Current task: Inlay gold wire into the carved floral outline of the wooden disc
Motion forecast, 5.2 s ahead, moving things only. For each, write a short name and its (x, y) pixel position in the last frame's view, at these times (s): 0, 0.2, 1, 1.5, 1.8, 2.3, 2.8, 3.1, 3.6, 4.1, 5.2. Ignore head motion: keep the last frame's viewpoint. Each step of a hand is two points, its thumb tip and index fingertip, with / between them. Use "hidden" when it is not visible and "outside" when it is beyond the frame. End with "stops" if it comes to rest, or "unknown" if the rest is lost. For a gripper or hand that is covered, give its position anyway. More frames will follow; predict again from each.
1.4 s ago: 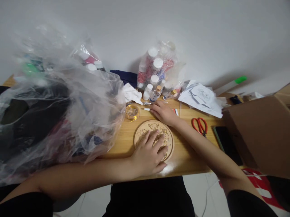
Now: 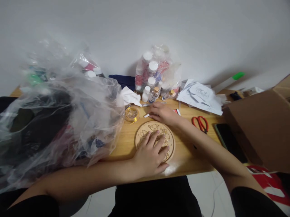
B-7000 glue tube: (165, 113) (167, 113) (165, 113) (166, 113) (166, 113) (191, 126) (198, 128) (201, 133) (197, 145) (195, 138) (190, 133)
small white glue cap: (147, 116) (145, 114) (163, 95) (155, 109) stops
left hand: (168, 165)/(168, 147) (168, 165)/(168, 148) (168, 165)/(168, 148) (168, 164)/(168, 147) (167, 163)/(168, 148) (167, 163)/(169, 148) (168, 163)/(169, 150) (168, 163)/(169, 149) (168, 164)/(168, 149) (168, 163)/(168, 149) (166, 157)/(166, 143)
right hand: (150, 115)/(148, 115) (147, 115)/(147, 114) (163, 98)/(162, 100) (169, 109)/(169, 108) (171, 116)/(170, 111) (200, 124)/(197, 124) (204, 120)/(197, 122) (205, 126)/(199, 129) (197, 135)/(194, 142) (209, 129)/(192, 135) (194, 122)/(188, 129)

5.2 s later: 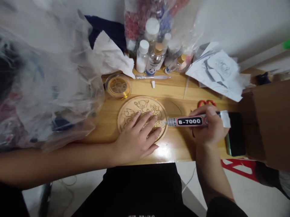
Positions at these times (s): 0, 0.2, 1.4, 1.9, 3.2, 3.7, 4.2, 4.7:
B-7000 glue tube: (195, 121) (191, 123) (189, 122) (189, 123) (228, 104) (196, 107) (193, 107) (193, 107)
left hand: (157, 145)/(160, 129) (158, 144)/(160, 129) (157, 145)/(160, 129) (157, 145)/(160, 129) (163, 135)/(165, 121) stops
right hand: (207, 107)/(193, 115) (202, 111)/(189, 118) (200, 109)/(187, 117) (199, 110)/(187, 118) (250, 85)/(225, 97) (202, 91)/(191, 103) (197, 93)/(187, 105) (197, 94)/(188, 106)

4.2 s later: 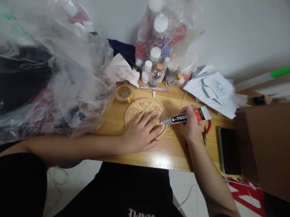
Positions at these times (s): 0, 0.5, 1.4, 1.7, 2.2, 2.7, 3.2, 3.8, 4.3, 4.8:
right hand: (187, 106)/(180, 115) (188, 107)/(181, 116) (190, 107)/(184, 115) (191, 106)/(186, 115) (190, 106)/(184, 115) (194, 105)/(187, 114) (193, 105)/(187, 115) (194, 105)/(187, 115) (193, 106)/(186, 115) (191, 106)/(185, 116)

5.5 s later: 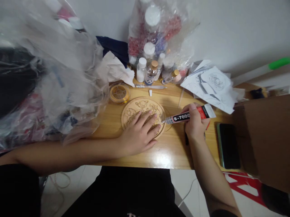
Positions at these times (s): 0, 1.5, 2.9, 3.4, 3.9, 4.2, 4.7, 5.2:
B-7000 glue tube: (188, 116) (195, 101) (156, 153) (155, 144) stops
small white glue cap: (150, 93) (150, 93) (150, 93) (150, 93) (164, 96) (199, 151) (180, 167) (177, 168)
left hand: (157, 141)/(159, 126) (156, 141)/(159, 127) (152, 148)/(159, 128) (158, 149)/(160, 127) (157, 149)/(159, 128) (156, 147)/(160, 127) stops
right hand: (189, 104)/(182, 114) (205, 108)/(192, 101) (143, 161)/(146, 152) (157, 95)/(157, 96) (161, 96)/(159, 96) (188, 151)/(186, 142) (177, 164)/(169, 159) (170, 162)/(166, 162)

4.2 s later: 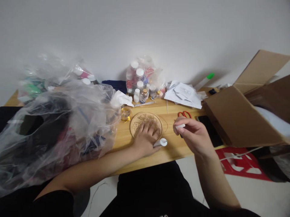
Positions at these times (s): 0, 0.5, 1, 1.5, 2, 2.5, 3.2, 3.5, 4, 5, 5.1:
B-7000 glue tube: (161, 143) (161, 143) (160, 145) (160, 145) (159, 145) (160, 144) (156, 108) (159, 106) stops
small white glue cap: (180, 127) (175, 136) (173, 137) (173, 136) (170, 141) (167, 142) (144, 108) stops
black tweezers: (179, 125) (179, 125) (179, 125) (179, 125) (179, 125) (179, 125) (179, 125) (179, 125) (193, 121) (172, 116) (172, 116)
right hand: (176, 128)/(174, 125) (173, 135)/(170, 136) (170, 137)/(168, 137) (169, 137)/(167, 138) (168, 144)/(163, 141) (161, 146)/(158, 139) (151, 109)/(145, 105) (171, 115)/(170, 111) (185, 116)/(179, 116) (165, 123)/(164, 121) (164, 122)/(164, 121)

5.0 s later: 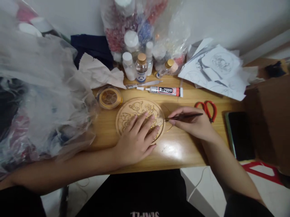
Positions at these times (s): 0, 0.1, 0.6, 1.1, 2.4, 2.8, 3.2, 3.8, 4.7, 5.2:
black tweezers: (184, 116) (184, 115) (177, 126) (177, 131) (174, 128) (174, 128) (174, 128) (179, 125) stops
thin gold wire strand: (170, 128) (171, 128) (158, 106) (164, 109) (163, 106) (164, 107) (164, 107) (165, 105) stops
left hand: (155, 144)/(158, 128) (155, 146)/(158, 130) (155, 149)/(157, 134) (156, 148)/(157, 133) stops
right hand: (168, 123)/(169, 119) (168, 122)/(169, 118) (162, 130)/(162, 126) (166, 135)/(165, 135) (163, 134)/(163, 134) (164, 135)/(163, 134) (163, 135)/(163, 134) (166, 132)/(166, 131) stops

